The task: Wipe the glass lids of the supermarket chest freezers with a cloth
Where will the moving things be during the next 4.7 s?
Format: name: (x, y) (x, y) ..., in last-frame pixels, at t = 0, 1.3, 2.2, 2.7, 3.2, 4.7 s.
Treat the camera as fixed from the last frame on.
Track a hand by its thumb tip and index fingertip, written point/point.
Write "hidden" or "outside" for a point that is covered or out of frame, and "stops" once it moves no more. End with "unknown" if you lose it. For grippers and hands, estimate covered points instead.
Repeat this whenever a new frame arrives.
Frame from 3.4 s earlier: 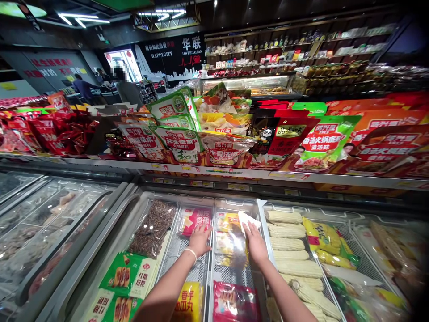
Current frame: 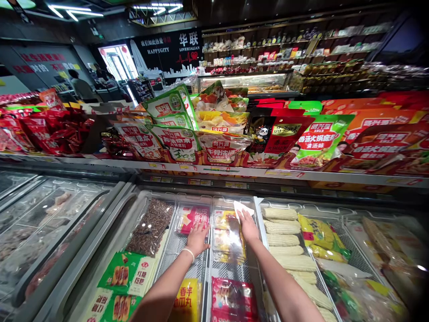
white wiping cloth: (243, 211) (247, 263) outside outside outside outside
left hand: (209, 248)/(210, 226) (207, 320)/(212, 280) outside outside outside outside
right hand: (243, 224)/(236, 211) (254, 292)/(238, 264) outside outside outside outside

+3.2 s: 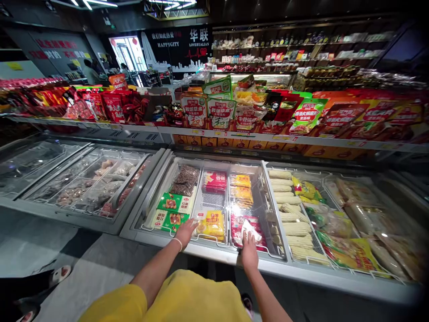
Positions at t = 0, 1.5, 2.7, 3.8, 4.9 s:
white wiping cloth: (250, 232) (228, 214) (221, 226) (224, 211) (211, 197)
left hand: (189, 235)/(198, 225) (180, 235)/(187, 221) (177, 236)/(186, 222) (180, 225)/(189, 213) (188, 204)/(195, 197)
right hand: (246, 251)/(241, 232) (227, 227)/(221, 215) (221, 244)/(216, 227) (224, 226)/(218, 213) (215, 209)/(208, 199)

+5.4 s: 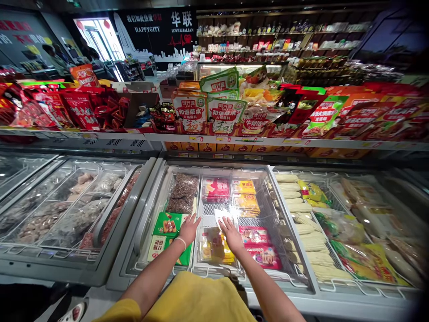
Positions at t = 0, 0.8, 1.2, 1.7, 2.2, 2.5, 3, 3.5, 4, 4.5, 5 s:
white wiping cloth: (223, 217) (222, 210) (224, 201) (217, 199) (223, 195) (231, 194) (231, 191) (231, 184) (229, 179) (226, 176) (225, 171)
left hand: (192, 230)/(200, 218) (195, 218)/(200, 208) (198, 212)/(201, 202) (197, 214)/(199, 201) (198, 214)/(199, 201) (198, 213)/(199, 201) (199, 198)/(200, 188) stops
right hand: (232, 234)/(221, 220) (229, 226)/(220, 212) (229, 216)/(223, 203) (221, 212)/(218, 199) (225, 209)/(221, 197) (234, 207)/(227, 196) (232, 203)/(226, 193) (232, 195)/(226, 186) (227, 188)/(223, 180) (227, 184)/(223, 177) (224, 175)/(221, 169)

